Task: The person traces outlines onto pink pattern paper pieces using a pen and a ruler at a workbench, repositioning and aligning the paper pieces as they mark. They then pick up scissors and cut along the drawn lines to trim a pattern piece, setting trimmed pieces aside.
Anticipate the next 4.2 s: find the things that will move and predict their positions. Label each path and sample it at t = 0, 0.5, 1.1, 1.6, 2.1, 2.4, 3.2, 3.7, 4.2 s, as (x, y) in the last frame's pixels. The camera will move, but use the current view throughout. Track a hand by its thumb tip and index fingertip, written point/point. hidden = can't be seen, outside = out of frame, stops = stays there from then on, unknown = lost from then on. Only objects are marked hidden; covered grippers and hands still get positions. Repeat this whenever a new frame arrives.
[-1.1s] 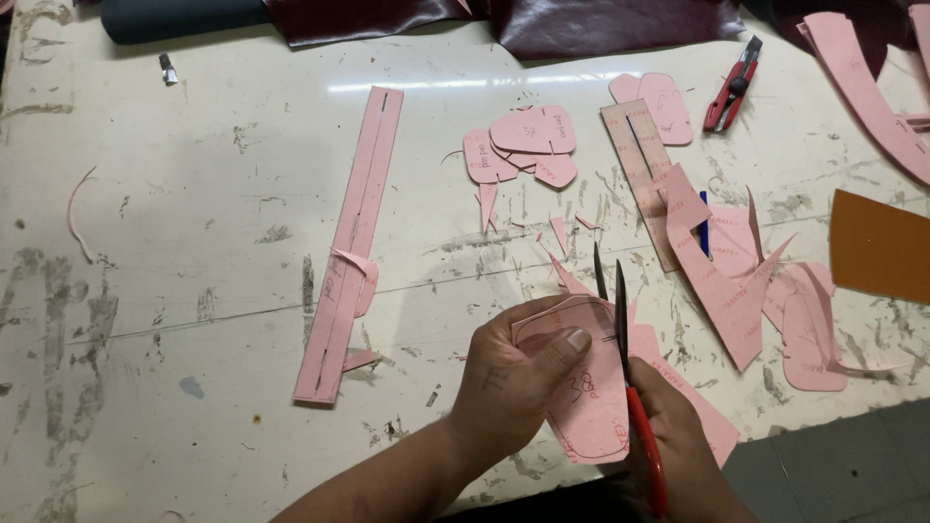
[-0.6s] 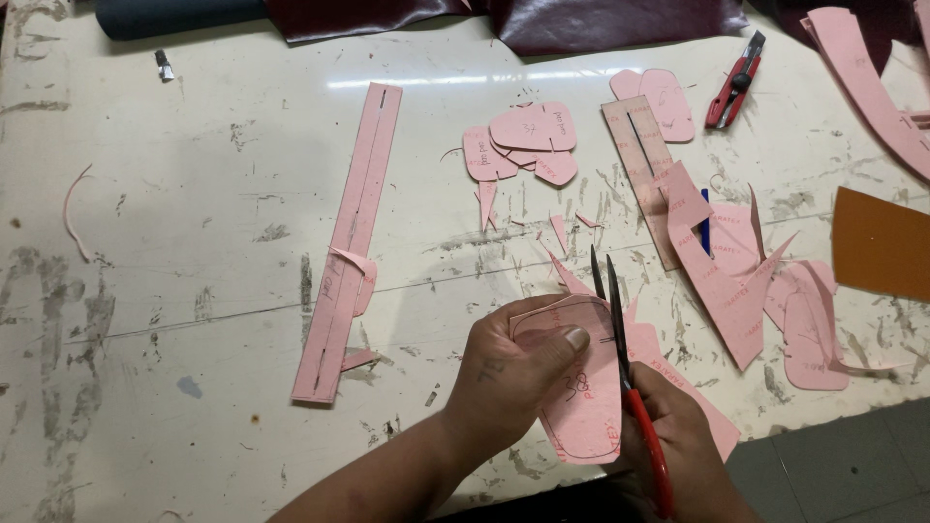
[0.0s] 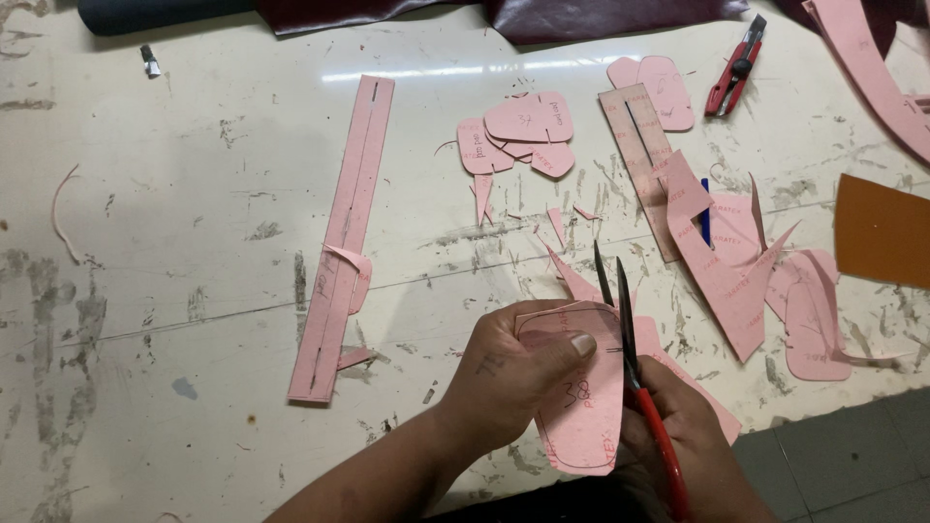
red-handled scissors: (635, 384) (639, 386) (644, 392) (649, 399) (654, 405) (657, 407) (661, 412) (671, 377) (622, 385)
pink pattern piece marked 38: (578, 388) (575, 393) (570, 398) (564, 404) (559, 409) (557, 413) (552, 419) (590, 320) (544, 320)
left hand: (584, 344)/(597, 330) (586, 349)/(601, 336) (587, 357)/(606, 346) (586, 365)/(604, 353) (588, 370)/(593, 353) (586, 374)/(592, 354) (585, 385)/(593, 373) (547, 305)/(574, 290) (566, 344)/(546, 267)
right hand: (608, 408)/(601, 365) (616, 416)/(606, 368) (616, 417)/(614, 377) (622, 430)/(620, 402) (630, 437)/(643, 421) (629, 443)/(643, 422) (647, 452)/(669, 436) (651, 400)/(647, 402) (594, 406)/(593, 384)

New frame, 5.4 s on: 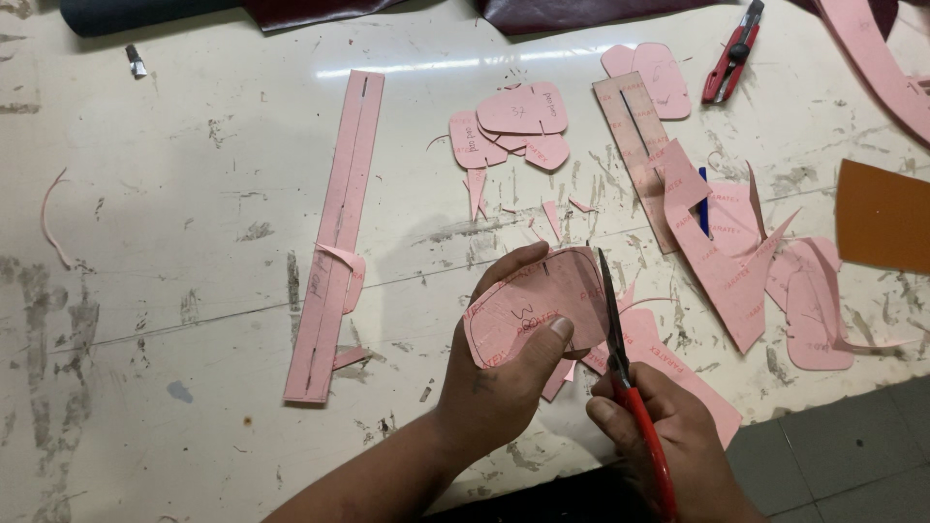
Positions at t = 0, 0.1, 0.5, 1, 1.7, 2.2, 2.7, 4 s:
red-handled scissors: (623, 378) (623, 378) (621, 374) (647, 347) (652, 266) (662, 266) stops
pink pattern piece marked 38: (536, 309) (536, 309) (534, 308) (468, 237) (409, 234) stops
left hand: (558, 328)/(547, 254) (556, 328)/(545, 255) (557, 325)/(546, 253) (497, 255)/(435, 206) (532, 232)/(502, 172) (513, 221)/(509, 190) (515, 218)/(513, 193) (519, 225)/(514, 194)
right hand: (596, 401)/(602, 398) (596, 400)/(603, 401) (598, 400)/(606, 403) (631, 394)/(678, 381) (604, 251)/(624, 230) (521, 201)/(532, 183) (528, 196)/(531, 188) (528, 206)/(531, 195)

